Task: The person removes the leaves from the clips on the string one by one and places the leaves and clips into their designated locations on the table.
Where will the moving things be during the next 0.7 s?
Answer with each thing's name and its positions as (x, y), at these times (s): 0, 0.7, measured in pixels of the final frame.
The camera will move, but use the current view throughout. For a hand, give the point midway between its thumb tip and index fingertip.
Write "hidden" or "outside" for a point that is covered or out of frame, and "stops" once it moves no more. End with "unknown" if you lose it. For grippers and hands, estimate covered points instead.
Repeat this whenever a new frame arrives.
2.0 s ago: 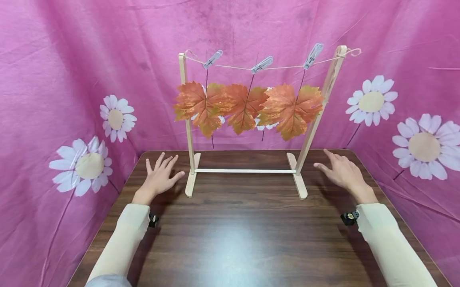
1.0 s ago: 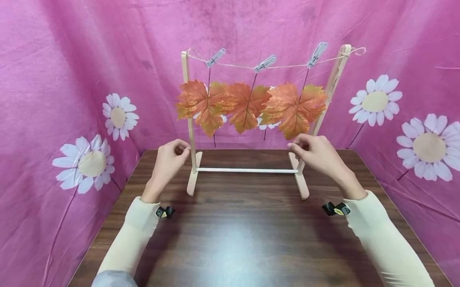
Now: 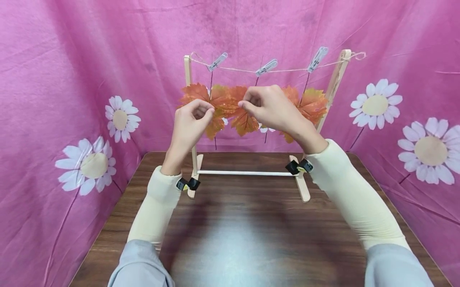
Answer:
left hand: (217, 109) (215, 79)
right hand: (246, 105) (234, 53)

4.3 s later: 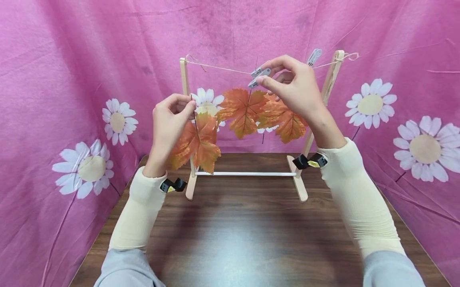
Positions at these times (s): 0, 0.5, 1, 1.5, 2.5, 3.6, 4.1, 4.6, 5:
orange maple leaf: (197, 143) (203, 155) (216, 169) (226, 177) (237, 191) (240, 203) stops
gray clothespin: (259, 80) (278, 107) (295, 123) (307, 132) (320, 156) (314, 170) stops
left hand: (197, 100) (194, 119) (196, 138) (203, 151) (207, 178) (214, 198) (215, 203) (214, 205) (215, 201)
right hand: (265, 73) (283, 101) (303, 122) (316, 134) (328, 157) (321, 172) (321, 174) (320, 175) (323, 171)

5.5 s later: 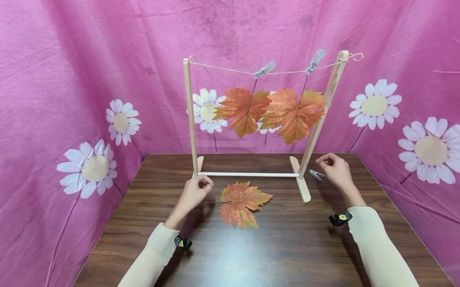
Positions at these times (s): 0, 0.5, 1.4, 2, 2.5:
left hand: (215, 187) (217, 173) (232, 138) (252, 102) (257, 83)
right hand: (327, 162) (321, 150) (288, 119) (280, 71) (275, 57)

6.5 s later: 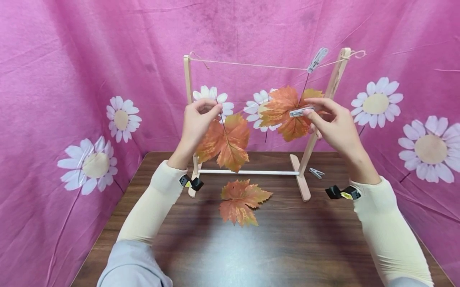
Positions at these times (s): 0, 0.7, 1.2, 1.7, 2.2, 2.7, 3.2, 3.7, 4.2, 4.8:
orange maple leaf: (225, 142) (235, 152) (239, 157) (241, 169) (241, 180) (243, 191) (243, 198) stops
gray clothespin: (300, 113) (311, 135) (321, 144) (325, 156) (332, 164) (334, 170) stops
left hand: (225, 105) (218, 125) (219, 137) (217, 152) (217, 166) (217, 177) (219, 186) (218, 191) (217, 195) (213, 185)
right hand: (312, 107) (323, 134) (329, 145) (331, 158) (339, 166) (342, 171) stops

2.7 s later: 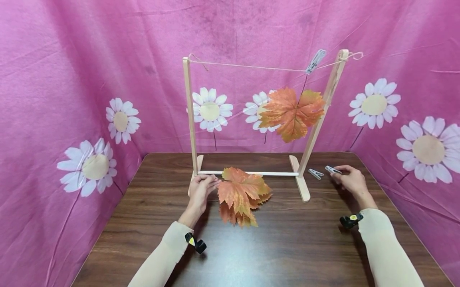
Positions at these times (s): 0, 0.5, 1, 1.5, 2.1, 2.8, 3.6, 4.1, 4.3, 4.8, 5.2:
orange maple leaf: (243, 191) (243, 199) stops
left hand: (217, 178) (218, 187) (217, 192) (217, 196) (212, 186) (214, 174) (219, 154) (230, 138) (238, 132) (260, 118) (282, 108)
right hand: (341, 172) (340, 174) (339, 174) (338, 174) (339, 174) (343, 166) (334, 141) (327, 124) (324, 116) (322, 90) (326, 72)

